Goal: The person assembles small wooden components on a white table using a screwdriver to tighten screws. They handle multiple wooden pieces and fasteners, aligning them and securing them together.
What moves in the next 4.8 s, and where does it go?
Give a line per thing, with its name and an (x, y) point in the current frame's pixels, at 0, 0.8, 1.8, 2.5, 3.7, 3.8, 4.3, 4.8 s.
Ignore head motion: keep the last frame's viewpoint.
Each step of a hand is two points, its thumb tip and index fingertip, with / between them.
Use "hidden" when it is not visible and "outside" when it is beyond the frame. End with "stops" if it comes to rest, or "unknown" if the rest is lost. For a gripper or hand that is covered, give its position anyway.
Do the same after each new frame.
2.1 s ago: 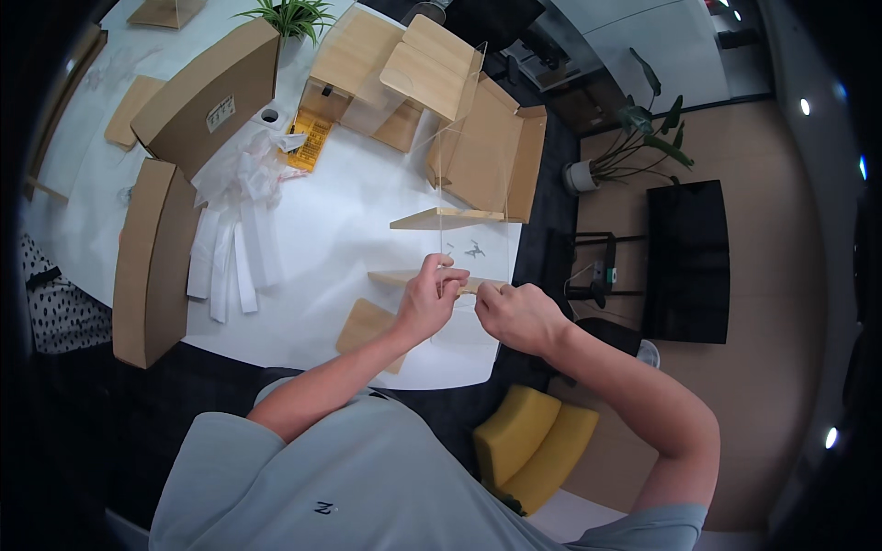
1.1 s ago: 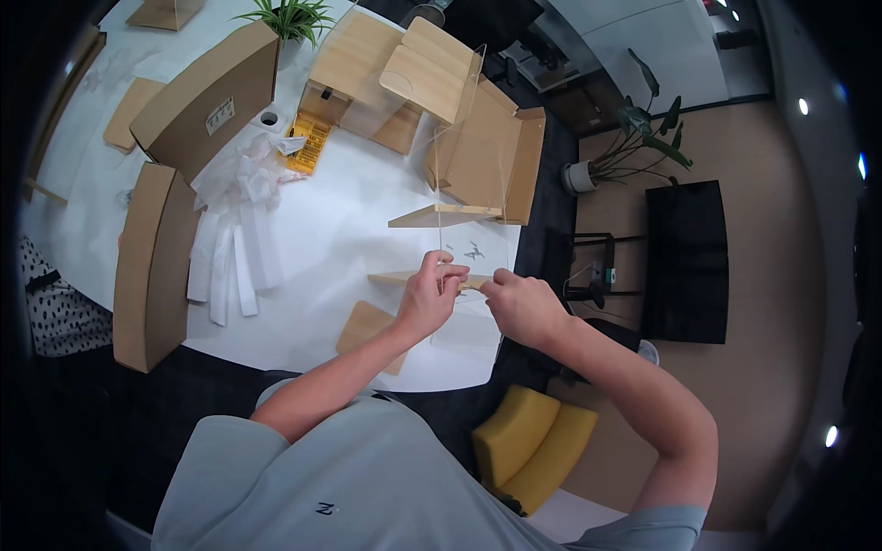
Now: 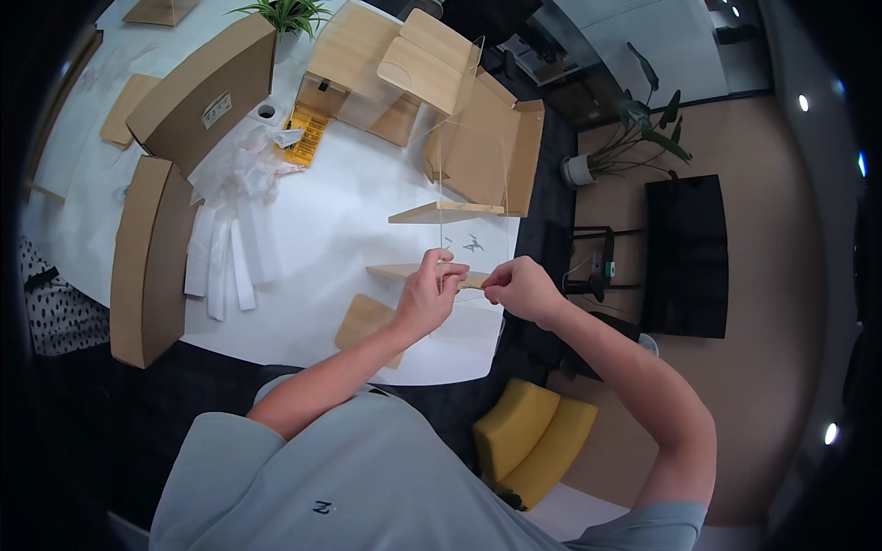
small metal screwdriver: (480, 288) (473, 286) (478, 286) (478, 290) hidden hidden (495, 272) (491, 285)
small metal screw: hidden hidden hidden hidden hidden (436, 245) (491, 284) (491, 276)
left hand: (452, 274)/(449, 259) (453, 273)/(448, 259) (453, 273)/(449, 258) (453, 277)/(449, 262) (420, 279)/(416, 261) (424, 276)/(418, 258) (433, 272)/(432, 257) (444, 268)/(445, 255)
right hand: (492, 291)/(489, 287) (491, 301)/(499, 300) (489, 295)/(483, 289) (491, 298)/(484, 291) (430, 249)/(435, 253) (430, 250)/(434, 254) (484, 275)/(485, 277) (496, 295)/(500, 291)

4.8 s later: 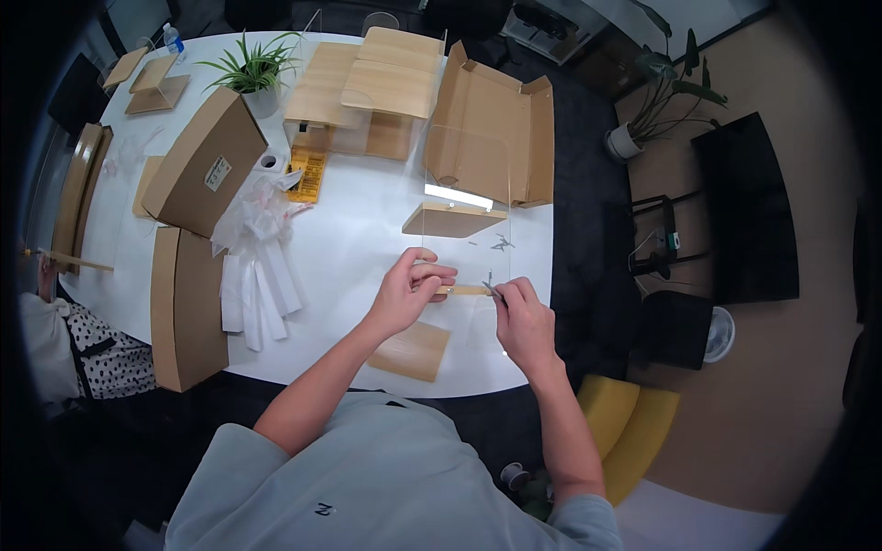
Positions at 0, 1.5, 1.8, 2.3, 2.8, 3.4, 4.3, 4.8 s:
small metal screwdriver: (491, 288) (489, 280) (488, 277) (530, 282) (513, 293) (510, 293) (497, 292) (509, 295)
right hand: (498, 299)/(501, 293) (486, 284)/(501, 296) (485, 283)/(501, 295) (540, 298)/(542, 292) (532, 298)/(537, 301) (529, 299)/(533, 296) (522, 303)/(525, 301) (528, 300)/(521, 296)

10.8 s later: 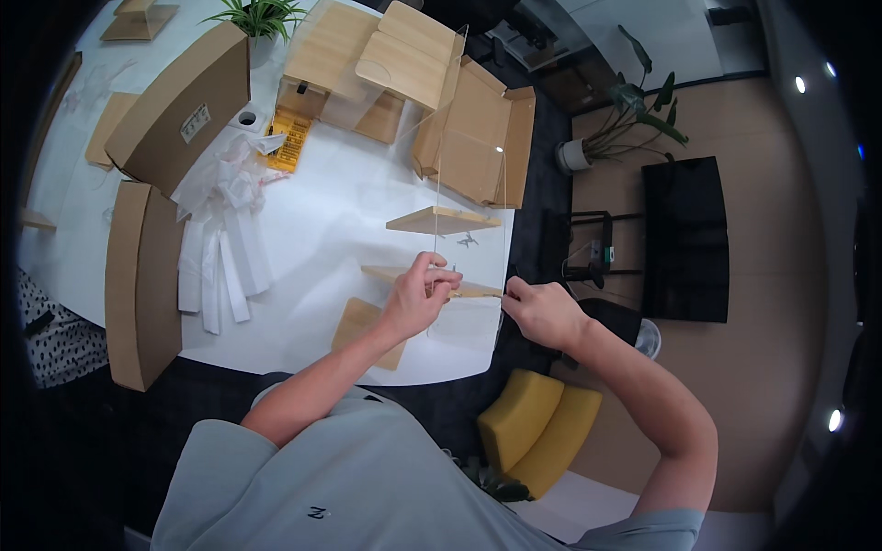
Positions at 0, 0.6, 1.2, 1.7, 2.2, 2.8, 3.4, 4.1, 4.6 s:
right hand: (517, 307)/(511, 298) (522, 312)/(511, 302) (520, 297)/(509, 287) (513, 304)/(506, 297) (518, 305)/(515, 297) (516, 307)/(512, 298) (513, 289)/(505, 284) (510, 291)/(504, 281) (519, 297)/(517, 292)

